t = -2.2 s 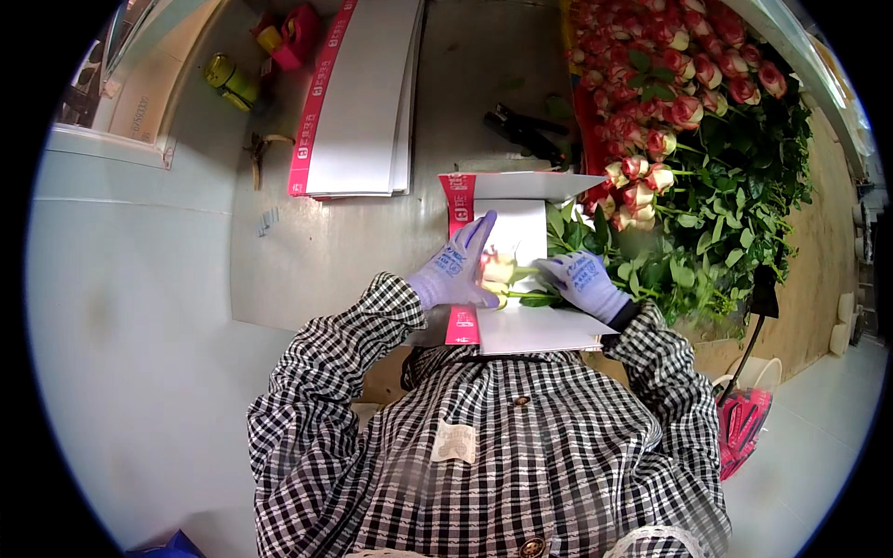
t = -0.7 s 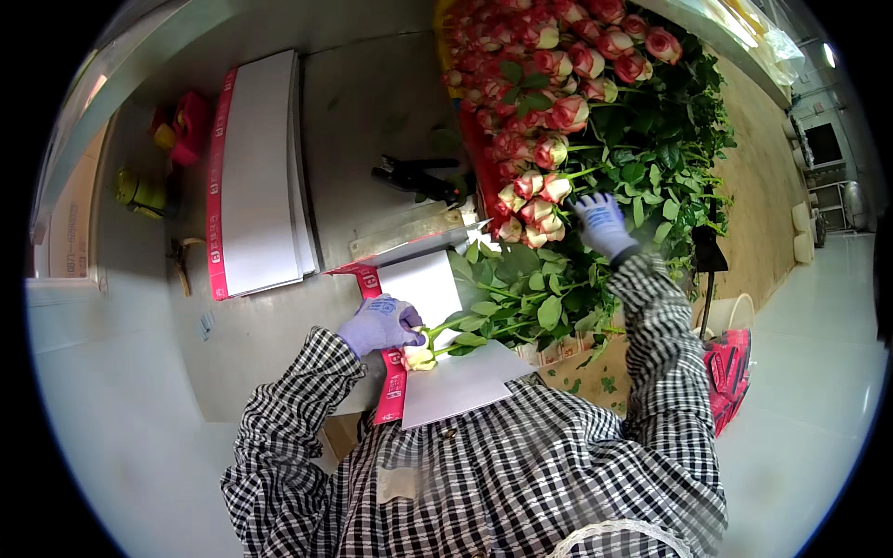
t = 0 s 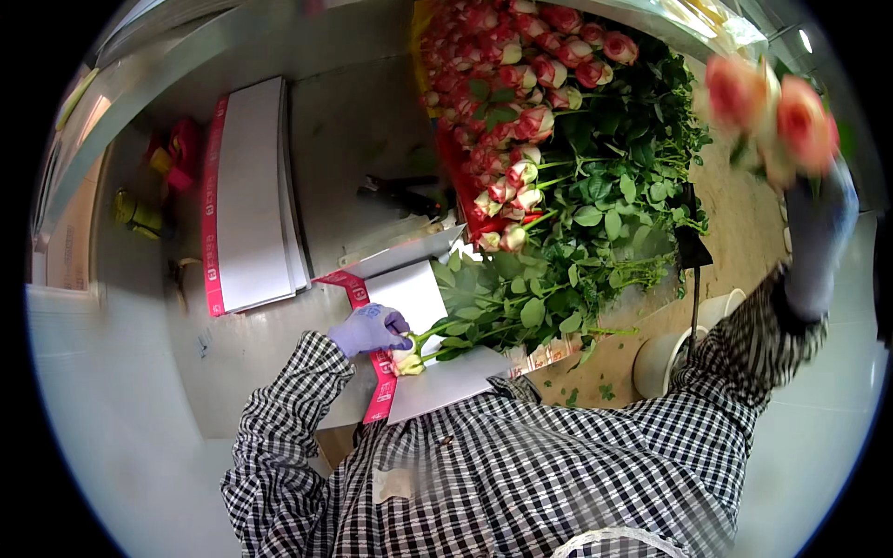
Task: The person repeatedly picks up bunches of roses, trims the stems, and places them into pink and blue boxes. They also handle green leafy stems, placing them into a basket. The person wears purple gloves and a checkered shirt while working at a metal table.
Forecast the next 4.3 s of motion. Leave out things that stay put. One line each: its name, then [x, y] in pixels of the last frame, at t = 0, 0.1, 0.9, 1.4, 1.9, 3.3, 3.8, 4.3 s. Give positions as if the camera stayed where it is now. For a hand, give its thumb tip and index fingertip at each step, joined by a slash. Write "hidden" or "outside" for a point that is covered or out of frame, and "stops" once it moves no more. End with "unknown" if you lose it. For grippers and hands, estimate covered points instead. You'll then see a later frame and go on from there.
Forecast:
pair of pink-tipped roses: [770, 112] [619, 249] [418, 314] [398, 303] [391, 314] [411, 321] [401, 314] [400, 313]
left hand: [409, 347]/[403, 333] [414, 343]/[409, 327] [414, 343]/[401, 304] [405, 328]/[379, 290] [397, 331]/[386, 295] [406, 305]/[387, 294] [410, 311]/[392, 305] [401, 305]/[375, 295]
right hand: [784, 151]/[784, 128] [709, 227]/[705, 201] [455, 305]/[445, 292] [424, 295]/[411, 282] [455, 292]/[446, 276] [457, 292]/[434, 272] [442, 288]/[407, 271] [428, 290]/[400, 270]

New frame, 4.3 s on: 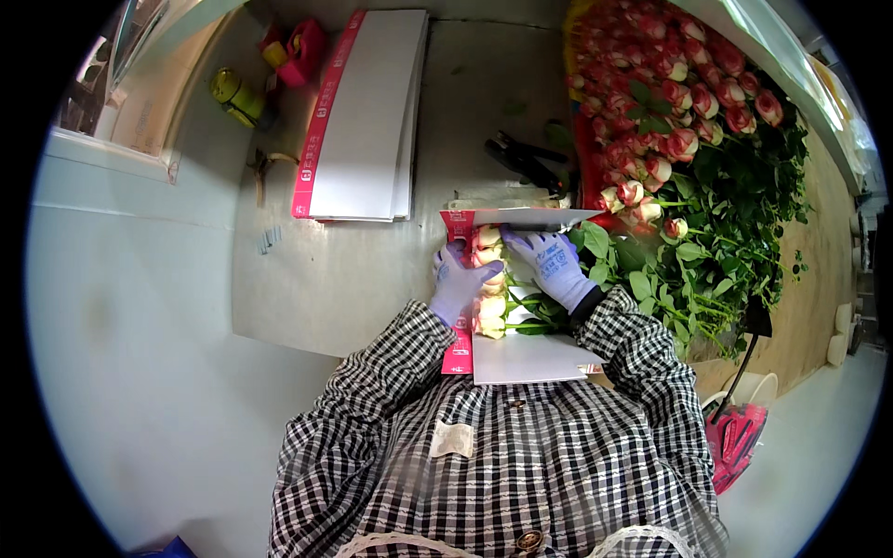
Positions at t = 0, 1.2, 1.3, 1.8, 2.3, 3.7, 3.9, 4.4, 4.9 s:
pink and blue cardboard bouquet wrapper: [513, 321] [513, 321] [499, 283] [508, 283] [509, 286] [513, 291] [525, 283] [514, 299] [521, 288]
black stapler: [526, 160] [526, 160] [526, 160] [526, 160] [526, 160] [639, 248] [491, 331] [432, 310] [564, 427]
left hand: [494, 265]/[469, 247] [498, 313]/[511, 277] [500, 318]/[509, 289] [517, 248]/[520, 235] [527, 335]/[506, 284] [486, 306]/[492, 282] [493, 284]/[496, 277] [498, 283]/[505, 275] [483, 289]/[488, 291]
right hand: [526, 261]/[506, 232] [526, 206]/[522, 179] [535, 251]/[523, 239] [525, 342]/[505, 301] [509, 251]/[518, 238] [630, 287]/[625, 266] [468, 361]/[465, 323] [414, 294]/[425, 303] [543, 420]/[558, 421]

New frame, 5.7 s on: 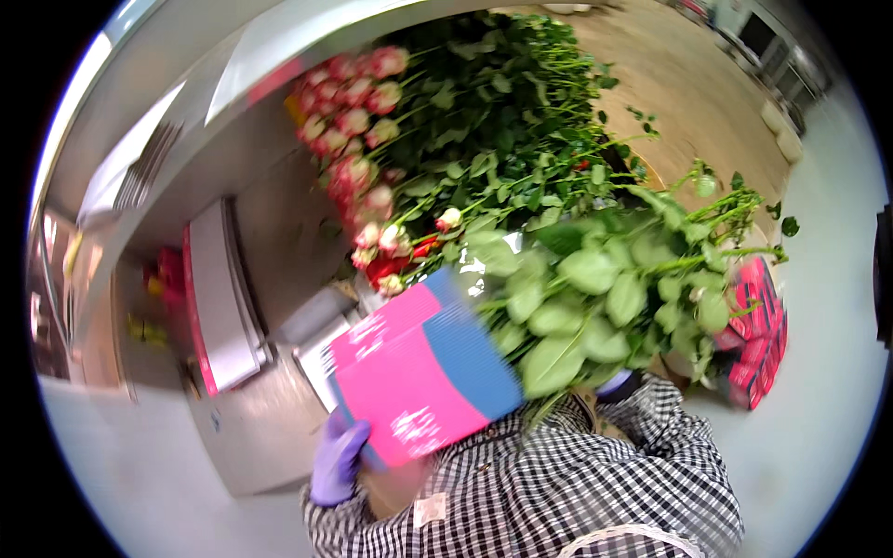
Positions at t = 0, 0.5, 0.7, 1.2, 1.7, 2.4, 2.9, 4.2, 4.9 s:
pink and blue cardboard bouquet wrapper: [423, 370] [473, 315] [477, 320] [473, 318] [473, 310] [462, 294] [459, 284] [439, 333] [487, 238]
black stapler: [532, 361] [567, 287] [495, 252] [495, 244] [525, 265] [565, 308] [569, 282] [287, 272] [305, 273]
left hand: [368, 427]/[361, 401] [459, 330]/[422, 308] [471, 287]/[454, 281] [479, 275]/[468, 285] [496, 294]/[489, 302] [518, 321]/[505, 294] [512, 299]/[520, 299] [501, 328]/[484, 306] [579, 207]/[567, 188]
right hand: [556, 319]/[550, 328] [594, 297]/[569, 260] [509, 228]/[484, 222] [516, 214]/[483, 217] [540, 234]/[509, 241] [559, 319]/[564, 330] [566, 297]/[560, 301] [293, 293]/[289, 259] [641, 260]/[659, 250]

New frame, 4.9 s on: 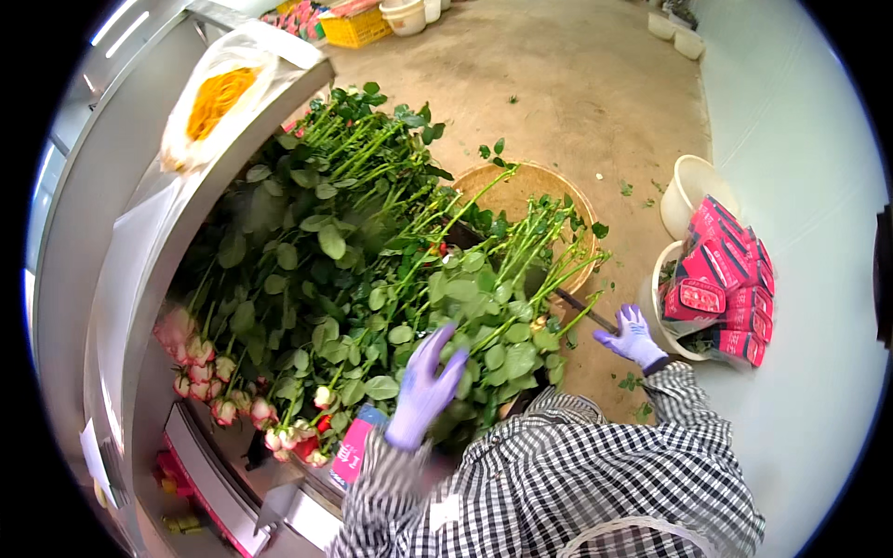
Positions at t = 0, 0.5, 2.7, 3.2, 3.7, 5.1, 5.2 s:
pink and blue cardboard bouquet wrapper: [357, 446] [379, 430] [355, 471] [355, 468] [358, 480] [357, 471] [356, 465]
black stem cutter lever: [575, 303] hidden hidden hidden [514, 191] [572, 302] [572, 302]
left hand: [466, 357]/[450, 328] [523, 263]/[490, 265] [475, 301]/[453, 291] [457, 282]/[453, 283] [468, 288]/[462, 294] [482, 281]/[475, 273] [494, 279]/[482, 270]
right hand: [597, 334]/[620, 308] [558, 276]/[556, 265] unknown

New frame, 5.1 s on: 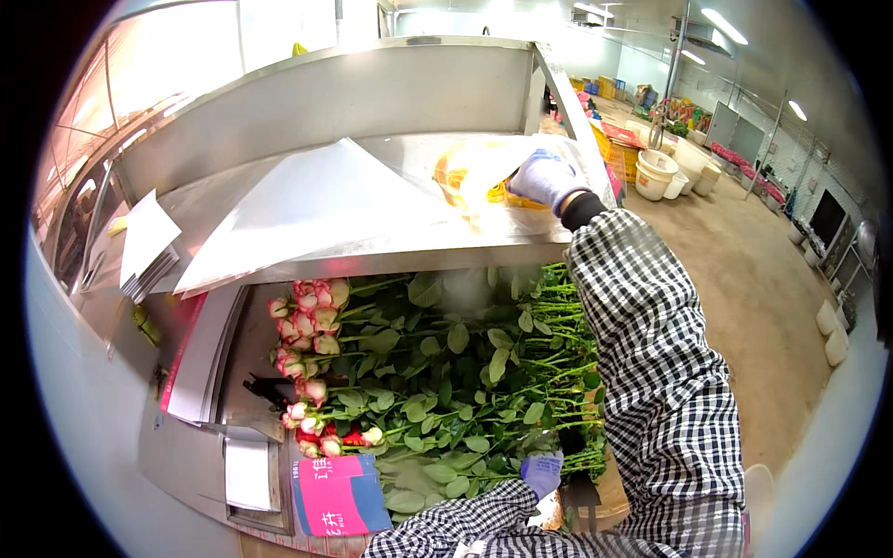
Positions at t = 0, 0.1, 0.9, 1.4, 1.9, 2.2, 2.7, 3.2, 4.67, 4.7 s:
pink and blue cardboard bouquet wrapper: [340, 494] [345, 491] [410, 539] [384, 530] [403, 523] [412, 523] [438, 513] [385, 489] outside outside
yellow rubber band: hidden hidden [597, 515] [515, 513] [570, 512] [587, 504] hidden hidden hidden hidden
left hand: [553, 468]/[555, 458] [561, 473]/[560, 459] [524, 546]/[530, 513] [529, 484]/[529, 455] [534, 525]/[542, 496] [532, 520]/[542, 495] [612, 488]/[612, 443] [341, 491]/[339, 489] [262, 194]/[265, 194] [257, 183]/[258, 186]
right hand: [509, 184]/[521, 174] [533, 160]/[538, 157] [628, 524]/[589, 505] outside/[494, 550] [566, 484]/[568, 475] [616, 500]/[615, 494] [674, 448]/[671, 428] [509, 544]/[502, 541] outside outside

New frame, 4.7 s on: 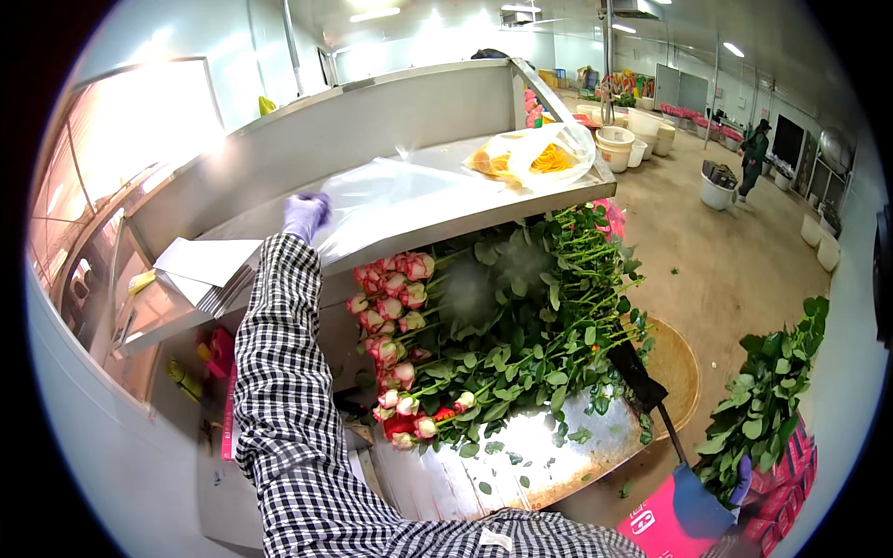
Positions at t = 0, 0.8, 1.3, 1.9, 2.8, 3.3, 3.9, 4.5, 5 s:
pink and blue cardboard bouquet wrapper: [677, 519] [769, 511] [765, 468] [721, 463] [699, 422] [672, 494] [732, 531] outside [749, 517]
clear plastic sleeve: [398, 199] [520, 416] [541, 399] [566, 364] [666, 426] [678, 483] [724, 517] [750, 549] [747, 501]
rose bouquet in pink wrapper: [752, 471] [752, 471] [752, 471] [752, 471] [752, 471] [752, 471] [752, 471] [752, 471] [736, 449]
left hand: [327, 196]/[325, 199] [551, 455]/[542, 456] [574, 442]/[567, 437] [607, 391]/[604, 383] [707, 478]/[716, 464] [700, 493]/[696, 497] [779, 518]/[775, 520] [741, 466]/[743, 451] [724, 460]/[730, 457]
right hand: [735, 444]/[723, 435] [742, 481]/[746, 456] [703, 497]/[701, 474] [656, 465]/[654, 441] [617, 429]/[609, 418] [724, 436]/[707, 412] [755, 527]/[751, 518] unknown

